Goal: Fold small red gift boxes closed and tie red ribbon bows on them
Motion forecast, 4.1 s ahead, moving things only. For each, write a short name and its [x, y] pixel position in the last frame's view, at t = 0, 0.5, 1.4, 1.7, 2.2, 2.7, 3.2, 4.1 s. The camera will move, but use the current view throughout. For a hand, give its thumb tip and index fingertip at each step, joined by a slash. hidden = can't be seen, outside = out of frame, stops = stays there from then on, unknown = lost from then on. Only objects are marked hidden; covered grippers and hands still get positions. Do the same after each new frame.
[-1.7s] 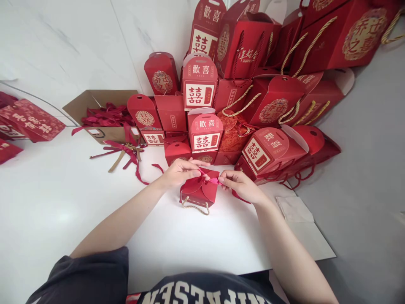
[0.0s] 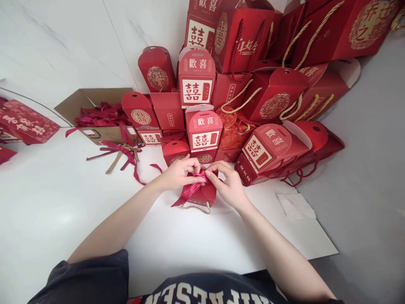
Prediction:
red satin ribbon: [197, 181] [197, 180] [199, 181] [198, 182] [201, 179] [199, 181] [197, 182] [208, 182]
left hand: [204, 181]/[196, 176] [203, 181]/[193, 177] [202, 172]/[195, 177] [202, 172]/[195, 176] [202, 175]/[196, 178] [203, 173]/[196, 178] [205, 176]/[200, 172] [201, 176]/[208, 180]
right hand: [208, 171]/[208, 176] [204, 175]/[204, 175] [208, 177]/[209, 178] [205, 188]/[204, 182] [207, 180]/[207, 168] [208, 178]/[206, 180] [212, 179]/[206, 185] [208, 177]/[205, 176]

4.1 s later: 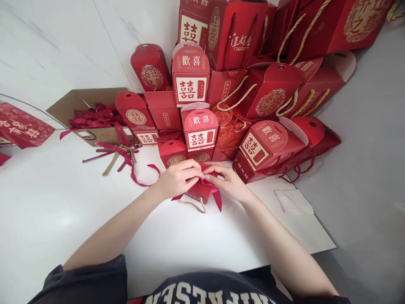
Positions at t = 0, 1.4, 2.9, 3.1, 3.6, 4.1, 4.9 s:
small red gift box with gold cord handles: [199, 188] [201, 182] [204, 183] stops
left hand: [198, 176]/[205, 179] [187, 173]/[182, 177] [183, 175]/[197, 178] [185, 173]/[197, 173] [188, 174]/[196, 176] [195, 175]/[191, 177] [197, 169]/[186, 180]
right hand: [205, 176]/[202, 175] [220, 176]/[219, 177] [212, 178]/[214, 180] [212, 177]/[215, 182] [212, 177]/[214, 181] [214, 175]/[217, 183] [216, 166]/[217, 178]

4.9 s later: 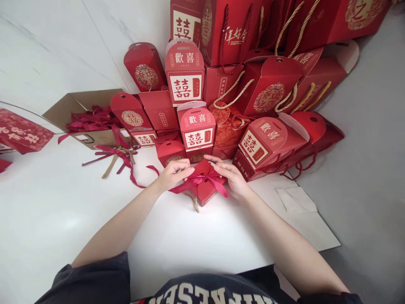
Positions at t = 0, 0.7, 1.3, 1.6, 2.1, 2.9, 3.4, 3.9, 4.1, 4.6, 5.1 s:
left hand: [195, 169]/[185, 181] [195, 169]/[182, 181] [201, 175]/[186, 179] [200, 187]/[186, 181] [201, 189]/[186, 182] [203, 190]/[188, 181] [201, 177]/[188, 181] [198, 175]/[184, 181] [197, 173]/[185, 180] [195, 170]/[184, 179] [192, 167]/[184, 176]
right hand: [214, 166]/[216, 178] [217, 182]/[229, 196] [231, 200]/[241, 206] [230, 177]/[227, 175] [215, 176]/[221, 185] [214, 172]/[226, 183] [215, 173]/[218, 182] [215, 173]/[221, 184] [216, 172]/[221, 183] [217, 170]/[221, 181] [226, 166]/[228, 174]

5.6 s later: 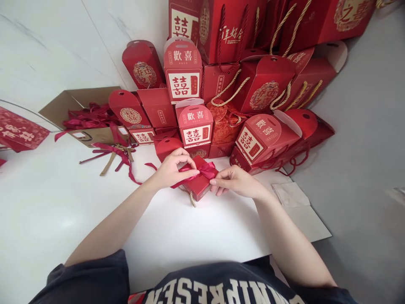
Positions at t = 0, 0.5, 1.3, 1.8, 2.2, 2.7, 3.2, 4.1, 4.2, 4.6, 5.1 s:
small red gift box with gold cord handles: [198, 179] [199, 172] [196, 178] [195, 179] [197, 176] [198, 175] [198, 175] [193, 178] [187, 175] [184, 176] [183, 200]
red satin ribbon: [202, 171] [204, 172] [202, 173] [201, 174] [201, 171] [199, 169] [198, 169] [192, 172] [183, 169] [184, 171] [175, 183]
left hand: [198, 172]/[194, 170] [198, 171]/[193, 170] [197, 172]/[193, 171] [196, 173]/[194, 172] [196, 169]/[193, 169] [192, 166]/[189, 163] [186, 171]/[183, 171] [184, 174]/[173, 173] [178, 160]/[174, 160] [187, 169]/[165, 156] [181, 206]/[182, 161]
right hand: [210, 183]/[212, 191] [178, 204]/[178, 193] [221, 198]/[217, 200] [214, 184]/[224, 197] [209, 188]/[214, 194] [218, 196]/[216, 199] [213, 164]/[207, 154] [213, 160]/[206, 165] [216, 158]/[207, 154] [214, 160]/[206, 163] [223, 155]/[221, 154]

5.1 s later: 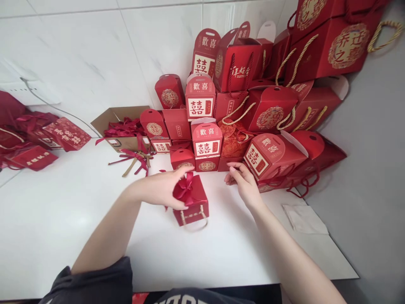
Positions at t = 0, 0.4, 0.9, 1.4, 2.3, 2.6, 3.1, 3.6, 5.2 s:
small red gift box with gold cord handles: [190, 202] [175, 203] [108, 195] [3, 181] [3, 181] hidden hidden hidden hidden
red satin ribbon: [185, 187] [171, 198] hidden hidden hidden hidden hidden hidden hidden
red satin ribbon: [148, 171] [148, 171] [148, 171] [148, 171] [188, 184] [196, 180] [241, 173] [211, 220] [267, 191]
red gift box with white double-happiness label: [270, 158] [270, 158] [270, 158] [270, 158] [270, 158] [270, 158] [270, 158] [270, 158] [259, 158]
left hand: [188, 208]/[193, 169] [178, 223]/[181, 174] unknown
right hand: [231, 167]/[229, 166] [228, 169]/[227, 168] [224, 172]/[224, 170] [223, 173]/[223, 171] [199, 153]/[186, 155] [222, 136]/[215, 136] [326, 102]/[306, 103] unknown

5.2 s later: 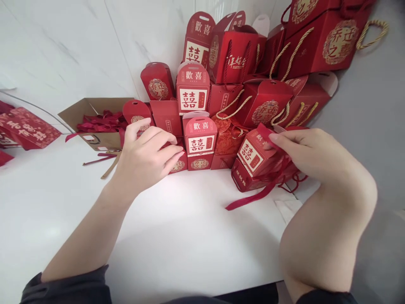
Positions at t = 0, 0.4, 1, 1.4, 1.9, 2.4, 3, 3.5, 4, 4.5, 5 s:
red satin ribbon: [269, 187] [256, 188] [240, 202] [242, 199] [243, 196] [235, 199] stops
red gift box with white double-happiness label: [258, 154] [217, 168] [198, 182] [194, 187] stops
left hand: [176, 152]/[181, 153] [167, 145]/[166, 146] [185, 188]/[188, 188] [198, 184]/[194, 184] [197, 186]/[200, 178] [192, 180]/[201, 176] [192, 183]/[202, 179] [193, 182]/[202, 179] [194, 183]/[202, 181] [197, 177]/[201, 181] [189, 176]/[189, 180]
right hand: [270, 138]/[273, 152] [233, 149]/[242, 169] [206, 175]/[216, 187] [212, 176]/[224, 183] [209, 175]/[208, 173] [206, 160]/[207, 160] [206, 157]/[206, 156] [205, 159]/[206, 159] [206, 160]/[207, 160] [205, 160]/[206, 160] [203, 163]/[204, 166]

